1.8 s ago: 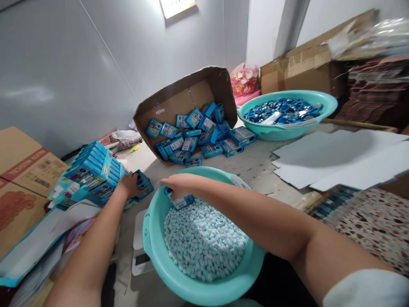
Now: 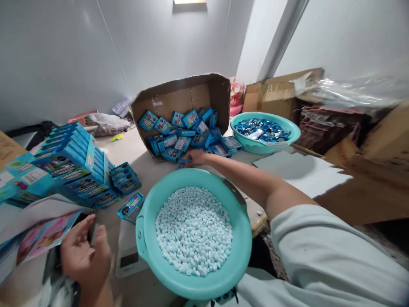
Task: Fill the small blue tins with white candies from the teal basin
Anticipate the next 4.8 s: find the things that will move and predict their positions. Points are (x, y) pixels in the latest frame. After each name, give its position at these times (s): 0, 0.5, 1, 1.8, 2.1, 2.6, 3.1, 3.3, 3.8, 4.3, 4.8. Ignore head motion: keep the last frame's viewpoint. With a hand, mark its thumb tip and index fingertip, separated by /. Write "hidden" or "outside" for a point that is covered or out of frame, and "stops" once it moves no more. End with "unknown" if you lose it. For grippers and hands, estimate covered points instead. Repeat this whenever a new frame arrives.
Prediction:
small blue tin: (184, 161) (174, 204) (165, 203) (162, 200) (153, 197) (181, 215) (179, 214) (178, 214) (175, 213) stops
handful of white candies: hidden hidden hidden (179, 229) (186, 198) (195, 188) (194, 188) (193, 188) (184, 195) (181, 198) (175, 198)
left hand: (106, 222)/(90, 216) (180, 213)/(164, 189) (168, 209)/(157, 203) (165, 206)/(151, 194) (162, 202)/(151, 192) (180, 221)/(181, 209) (178, 222)/(178, 207) (178, 222)/(178, 208) (178, 220)/(177, 206) (178, 219)/(177, 205) (178, 216)/(176, 204)
right hand: (187, 168)/(187, 163) (182, 201)/(185, 182) (180, 216)/(177, 211) (172, 210)/(160, 224) (185, 183)/(183, 188) (195, 171)/(193, 176) (193, 172)/(193, 179) (191, 171)/(191, 178) (182, 176)/(182, 181) (179, 177)/(177, 187) (175, 182)/(171, 194)

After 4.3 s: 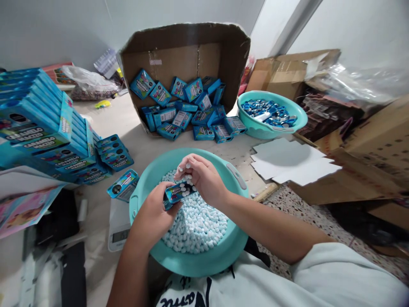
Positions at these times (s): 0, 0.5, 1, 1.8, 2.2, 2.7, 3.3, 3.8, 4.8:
small blue tin: (177, 194) (175, 192) (169, 192) (166, 188) (168, 188) (166, 186) (169, 190) (165, 184) (149, 181)
handful of white candies: (187, 180) (182, 181) (179, 177) (180, 176) hidden hidden hidden hidden hidden
left hand: (179, 200)/(177, 186) (178, 198)/(176, 184) (176, 194)/(171, 181) (171, 190)/(166, 178) (172, 190)/(168, 178) (170, 189)/(164, 178) (170, 192)/(169, 179) (170, 189)/(162, 177) (160, 184)/(144, 173)
right hand: (186, 156)/(182, 168) (186, 162)/(176, 175) (173, 177)/(170, 183) (171, 181)/(168, 176) (176, 180)/(172, 176) (180, 177)/(171, 173) (176, 175)/(178, 180) (172, 174)/(175, 172) (173, 163)/(173, 167)

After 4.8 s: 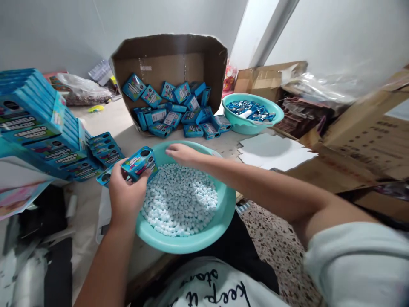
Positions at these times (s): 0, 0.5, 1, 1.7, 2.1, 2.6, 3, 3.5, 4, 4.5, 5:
small blue tin: (140, 165) (144, 163) (139, 164) (150, 170) (164, 178) (164, 177) (163, 176) (162, 177) (162, 177) (161, 178) (159, 176)
handful of white candies: hidden hidden (158, 193) (179, 145) (179, 145) (180, 145) (178, 146) (177, 147) (175, 145) (175, 144) (180, 138)
left hand: (150, 168)/(135, 160) (150, 170)/(137, 160) (149, 167)/(133, 160) (157, 174)/(146, 165) (166, 183)/(161, 172) (164, 183)/(160, 172) stops
right hand: (164, 154)/(164, 158) (146, 188)/(143, 195) (152, 176)/(140, 184) (175, 126)/(172, 135) (177, 121)/(175, 131) (178, 122)/(175, 129) (176, 120)/(174, 130) (176, 123)/(172, 128) (176, 121)/(169, 127) (177, 114)/(173, 133) (183, 109)/(176, 130)

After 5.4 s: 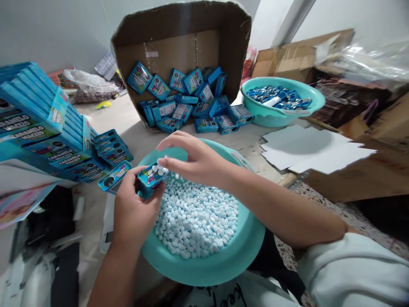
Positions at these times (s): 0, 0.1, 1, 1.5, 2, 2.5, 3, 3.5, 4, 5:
small blue tin: (115, 177) (115, 177) (115, 177) (115, 177) (115, 177) (115, 177) (115, 177) (116, 178) (113, 159) (119, 159)
small blue tin: (150, 179) (151, 179) (155, 177) (157, 177) (157, 174) (157, 172) (167, 161) (168, 164) (166, 156) (161, 170)
left hand: (165, 180)/(150, 168) (166, 181)/(151, 168) (165, 180)/(151, 167) (164, 181)/(153, 166) (162, 179)/(148, 166) (165, 179)/(147, 166) (88, 183)/(74, 172) (122, 185)/(110, 168) (116, 164)/(104, 155) (126, 166)/(116, 163)
right hand: (159, 159)/(156, 152) (155, 170)/(152, 160) (167, 161)/(154, 160) (163, 167)/(166, 171) (162, 155)/(170, 166) (164, 175)/(152, 156) (165, 170)/(163, 153) (166, 171)/(166, 157) (166, 160)/(168, 149) (168, 177)/(171, 164)

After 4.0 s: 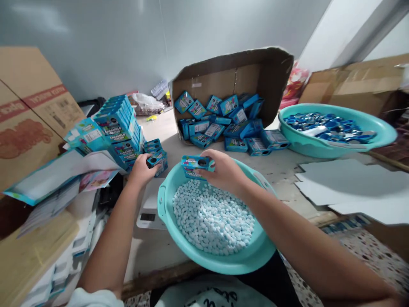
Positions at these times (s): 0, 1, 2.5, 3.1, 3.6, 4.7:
small blue tin: (196, 166) (190, 177) (173, 168) (150, 181) (148, 181) (156, 182)
left hand: (158, 165)/(151, 157) (162, 168)/(156, 164) (148, 205)/(137, 193) (164, 232)/(165, 212) (209, 234)/(206, 231) (159, 185)/(154, 179)
right hand: (196, 170)/(199, 161) (196, 182)/(200, 173) (175, 171)/(175, 159) (158, 186)/(157, 170) (207, 193)/(204, 180) (213, 208)/(201, 195)

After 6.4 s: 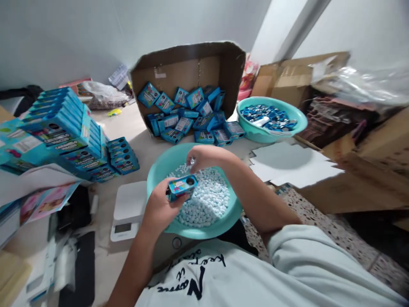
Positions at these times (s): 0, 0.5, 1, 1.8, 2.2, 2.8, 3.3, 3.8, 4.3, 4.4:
small blue tin: (181, 188) (174, 188) stops
handful of white candies: (192, 161) (186, 164) (184, 165) (185, 165) (185, 165) (184, 165) hidden hidden hidden hidden
right hand: (190, 176)/(187, 169) (177, 173)/(174, 164) (176, 174)/(176, 167) (176, 174)/(178, 168) (175, 170)/(177, 170) (175, 172)/(175, 173) (175, 174)/(177, 177) (177, 171)/(178, 178) (177, 181)/(179, 181) (176, 184)/(177, 180)

